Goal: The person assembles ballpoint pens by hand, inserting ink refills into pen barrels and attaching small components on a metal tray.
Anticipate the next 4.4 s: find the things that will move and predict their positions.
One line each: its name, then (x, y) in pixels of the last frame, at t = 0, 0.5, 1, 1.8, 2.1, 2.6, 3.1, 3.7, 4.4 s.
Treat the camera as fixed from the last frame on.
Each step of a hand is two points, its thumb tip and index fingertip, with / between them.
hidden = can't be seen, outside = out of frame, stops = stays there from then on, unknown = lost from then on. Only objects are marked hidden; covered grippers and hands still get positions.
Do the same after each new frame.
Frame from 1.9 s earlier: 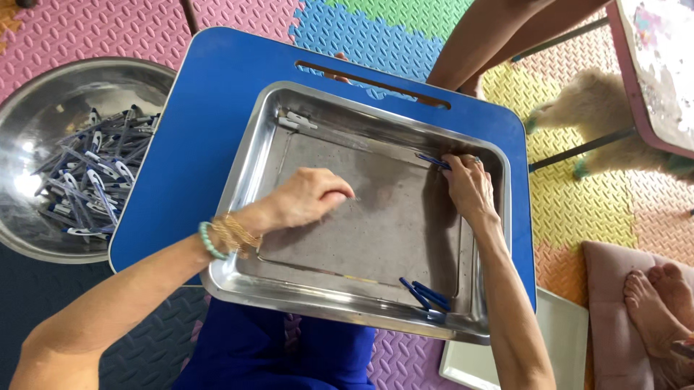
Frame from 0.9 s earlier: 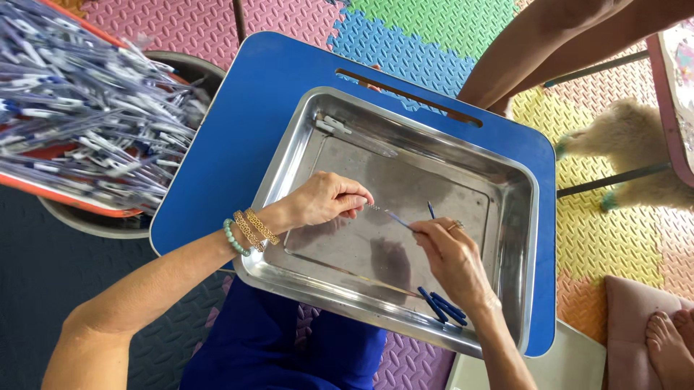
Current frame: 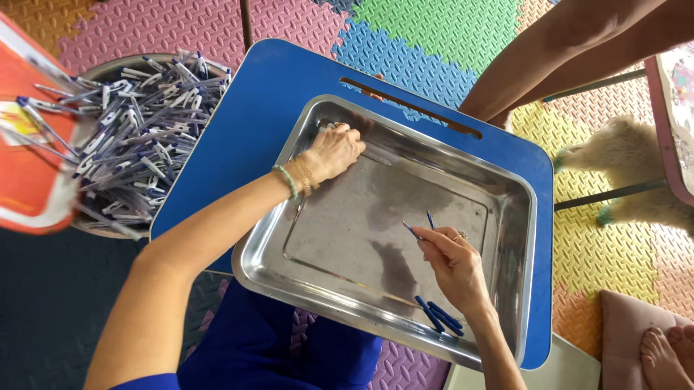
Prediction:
clear pen barrel with white clip: (360, 146) (369, 156) (364, 172) (375, 249) (379, 229) (359, 237) (360, 267) (354, 264) (364, 295)
blue pen plunger tube: (428, 313) (428, 313) (428, 313) (428, 313) (428, 313) (421, 289) (432, 248) (418, 258) (431, 285)
left hand: (356, 159)/(357, 153) (374, 149)/(373, 137) (366, 160)/(359, 155) (384, 261)/(398, 227) (376, 250)/(391, 221) (361, 242)/(382, 224) (373, 263)/(397, 251) (373, 269)/(394, 254) (384, 289)/(414, 277)
right hand: (425, 245)/(416, 232) (424, 238)/(414, 225) (422, 238)/(413, 226) (432, 264)/(402, 243) (453, 271)/(480, 250) (430, 287)/(427, 277) (431, 256)/(450, 220) (421, 261)/(426, 239) (426, 277)/(445, 269)

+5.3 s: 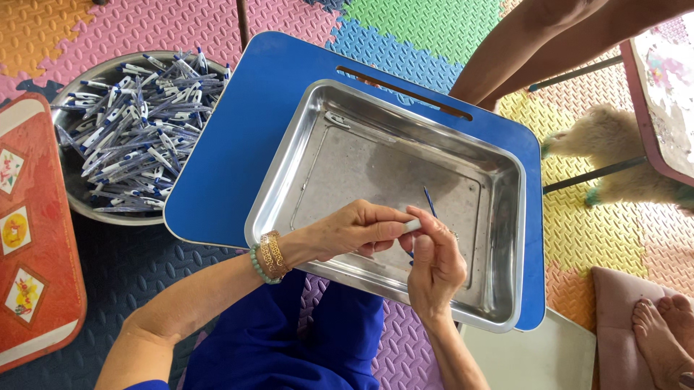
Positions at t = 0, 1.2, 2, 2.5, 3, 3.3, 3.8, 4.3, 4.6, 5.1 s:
clear pen barrel with white clip: (380, 235) (376, 223) (376, 219) (371, 223) (373, 230) (376, 233) (372, 274) (364, 295) (357, 298) (348, 302)
blue pen plunger tube: hidden (424, 207) (418, 214) (418, 222) (419, 231) (425, 246) (437, 277) (443, 298) (435, 302) (415, 309)
left hand: (401, 228)/(422, 223) (399, 219)/(422, 218) (387, 230)/(403, 223) (389, 235)/(400, 223) (389, 244)/(401, 235) (393, 250)/(405, 235) (388, 291)/(407, 276) (380, 316)/(399, 289) (373, 318)/(393, 295) (364, 322)/(385, 302)
right hand: (423, 231)/(421, 216) (430, 204)/(425, 203) (424, 208)/(416, 209) (417, 213)/(417, 221) (423, 224)/(418, 235) (427, 230)/(420, 238) (462, 269)/(459, 275) (485, 295)/(481, 301) (472, 296)/(469, 306) (430, 294)/(436, 311)

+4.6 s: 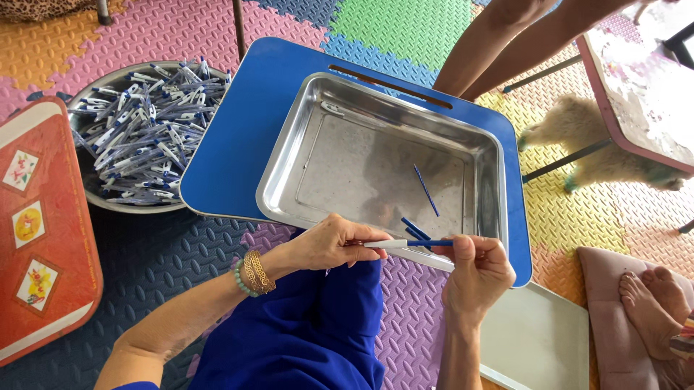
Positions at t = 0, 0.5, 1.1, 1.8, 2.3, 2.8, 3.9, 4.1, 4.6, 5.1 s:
clear pen barrel with white clip: (362, 244) (354, 247) (351, 245) (355, 242) (361, 246) (359, 246) (365, 249) (369, 236) (381, 200) (384, 185)
blue pen plunger tube: (432, 243) (414, 245) (406, 241) (404, 238) (406, 240) (402, 237) (408, 238) (412, 227) (416, 194) (417, 182)
left hand: (378, 258)/(394, 240) (370, 261)/(388, 245) (364, 258)/(383, 239) (366, 255)/(383, 238) (375, 259)/(394, 238) (374, 238)/(380, 257) (379, 241)/(379, 263) (383, 228)/(387, 246) (390, 196)/(389, 217) (398, 179)/(392, 203)
right hand: (462, 231)/(461, 242) (426, 229)/(432, 243) (419, 227)/(428, 237) (415, 234)/(422, 235) (410, 239)/(410, 237) (405, 236)/(400, 234) (414, 231)/(407, 234) (417, 218)/(413, 223) (424, 200)/(420, 192) (423, 190)/(419, 178)

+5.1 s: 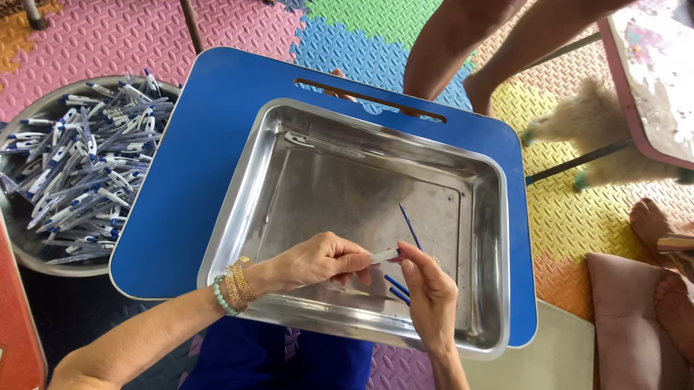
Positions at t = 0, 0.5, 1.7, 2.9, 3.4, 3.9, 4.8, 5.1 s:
clear pen barrel with white clip: (324, 147) (324, 147) (324, 147) (340, 115) (347, 90) (353, 147) (341, 222) (341, 202)
thin blue ink refill: (412, 230) (412, 230) (423, 274) (480, 229) (483, 217) (498, 224) (385, 246) (396, 254)
blue pen plunger tube: (397, 285) (397, 285) (430, 263) (466, 230) (466, 217) (383, 228) stops
blue pen plunger tube: (401, 296) (401, 296) (435, 270) (474, 242) (478, 229) (483, 251) (361, 282) (361, 282)
left hand: (373, 261)/(367, 287) (249, 176)/(261, 165) (134, 205)/(133, 207) (302, 131)/(308, 133) (309, 119)/(315, 119) (317, 156)/(320, 154) (326, 228)/(334, 228) (339, 205)/(335, 204)
right hand: (406, 264)/(402, 245) (453, 257)/(453, 241) (445, 284)/(444, 284) (467, 240)/(454, 245) (471, 229)/(458, 232) (490, 232)/(476, 225) (392, 256)/(388, 250) (405, 267)/(397, 260)

